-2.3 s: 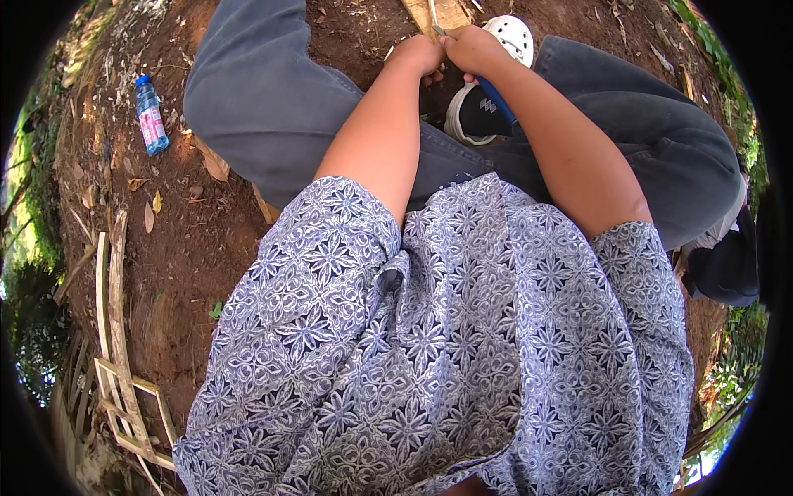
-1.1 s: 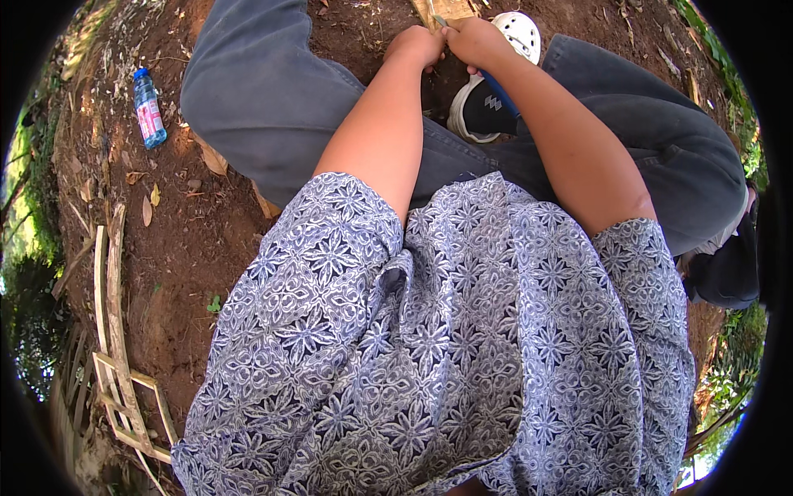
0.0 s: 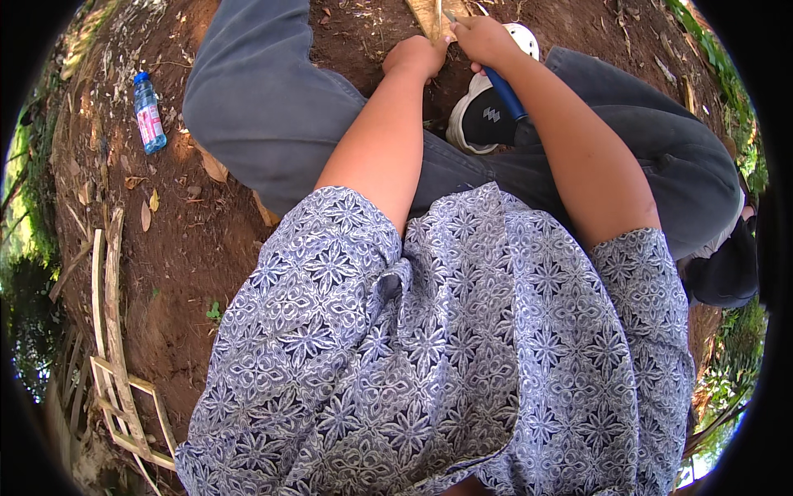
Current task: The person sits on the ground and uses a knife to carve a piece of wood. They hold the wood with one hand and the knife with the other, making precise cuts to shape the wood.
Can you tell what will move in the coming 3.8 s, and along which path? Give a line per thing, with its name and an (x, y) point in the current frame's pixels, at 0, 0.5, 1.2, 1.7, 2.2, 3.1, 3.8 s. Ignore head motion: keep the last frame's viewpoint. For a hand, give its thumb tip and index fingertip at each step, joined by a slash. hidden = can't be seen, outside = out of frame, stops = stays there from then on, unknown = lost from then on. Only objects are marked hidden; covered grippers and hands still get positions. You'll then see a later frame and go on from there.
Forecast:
knife with blue handle: (492, 76) (483, 90) (502, 58) (489, 88) (490, 70) (481, 91) (493, 83)
left hand: (445, 39)/(432, 68) (444, 58)/(433, 68) (454, 51)/(444, 72) (454, 54)/(436, 52) (449, 55)/(427, 57) (450, 55)/(432, 63) (447, 41)/(437, 66)
right hand: (453, 24)/(452, 32) (446, 39)/(450, 56) outside/(470, 7) (449, 38)/(453, 49) (458, 10)/(463, 26) (444, 32)/(448, 42) (453, 31)/(455, 39)

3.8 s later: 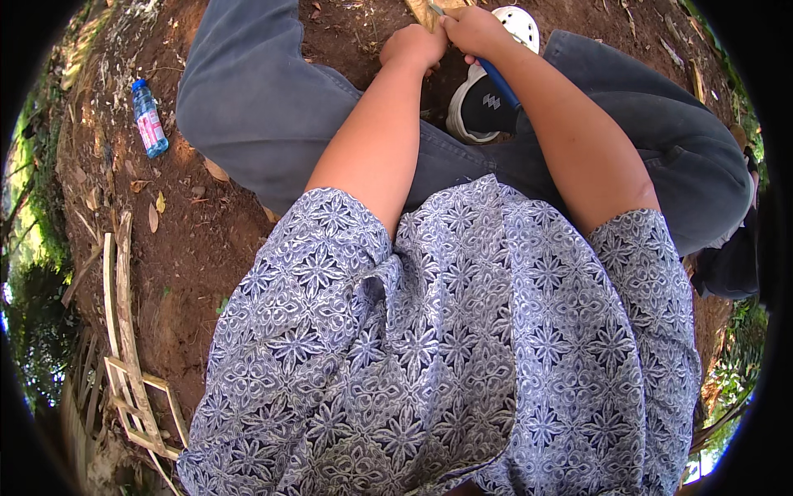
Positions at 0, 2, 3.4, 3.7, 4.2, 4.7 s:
knife with blue handle: (488, 68) (467, 73) (479, 72) (481, 74) (472, 79) (481, 50)
left hand: (438, 29)/(430, 55) (435, 38)/(422, 38) (443, 34)/(428, 36) (439, 33)/(428, 37) stops
right hand: (442, 19)/(445, 27) (433, 19)/(439, 28) (442, 15)/(434, 11) (441, 17)/(434, 13) (441, 14)/(438, 6) outside

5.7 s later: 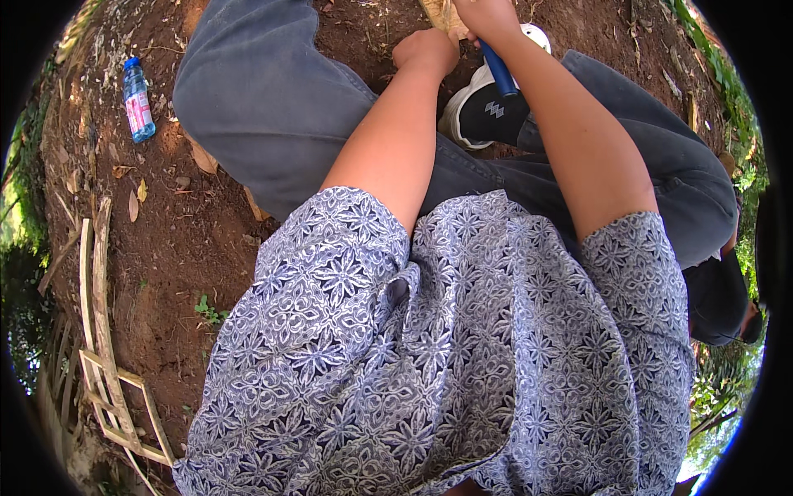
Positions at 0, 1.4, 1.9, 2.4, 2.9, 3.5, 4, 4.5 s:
knife with blue handle: (492, 58) (492, 81) (502, 82) (487, 87) (496, 82) (492, 86) (497, 51) (499, 80)
right hand: outside (462, 19)/(453, 11) (468, 19)/(457, 6) (462, 19)/(456, 10) (465, 18)/(455, 10) (460, 22)/(452, 17) outside (469, 22)/(454, 13)

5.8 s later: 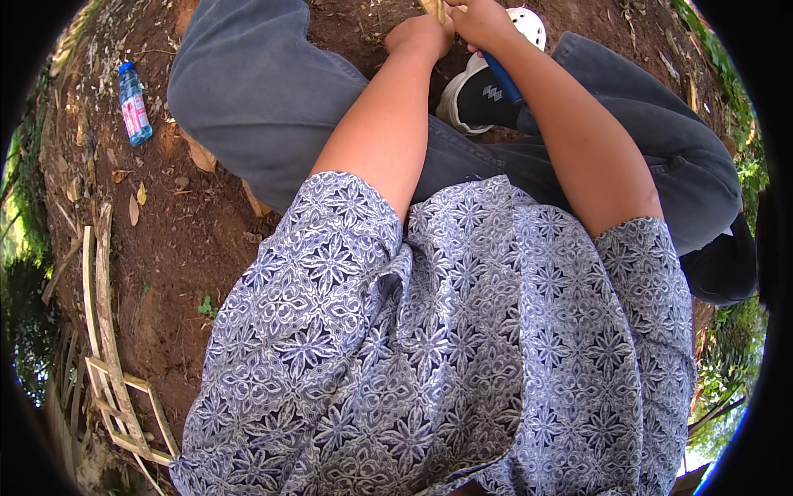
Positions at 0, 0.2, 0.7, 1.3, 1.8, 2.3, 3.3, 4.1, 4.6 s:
knife with blue handle: (493, 63) (487, 66) (498, 49) (490, 63) (496, 52) (485, 73) (492, 64) (487, 27) (488, 56)
right hand: (459, 9)/(448, 1) (454, 7)/outside outside (456, 6)/(448, 0) outside (452, 14)/(448, 3) (456, 8)/outside outside (447, 3)/outside

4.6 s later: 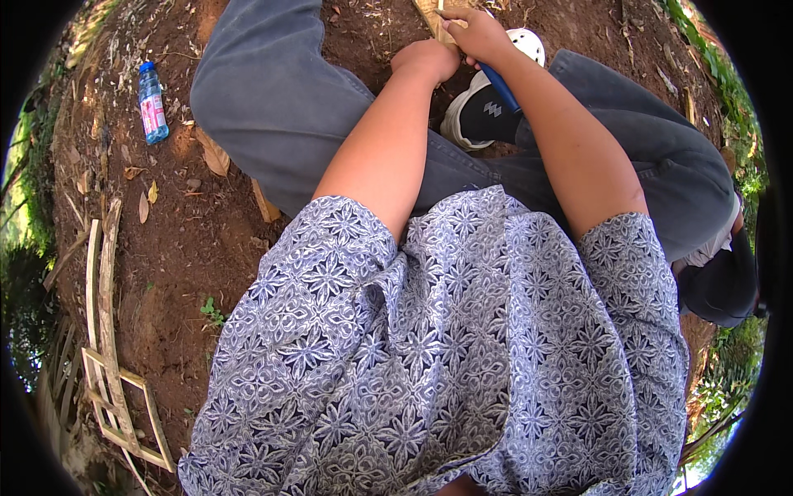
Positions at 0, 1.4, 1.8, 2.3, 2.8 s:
knife with blue handle: (489, 74) (494, 84) (478, 94) (499, 51) (500, 87)
left hand: (450, 51)/(437, 72) (453, 60)/(443, 78) (452, 69)/(443, 78) (464, 62)/(445, 85) (457, 60)/(446, 76)
right hand: (451, 24)/(441, 15) (455, 29)/(452, 19) (447, 30)/(446, 20) (472, 2)/outside (456, 38)/(454, 30)

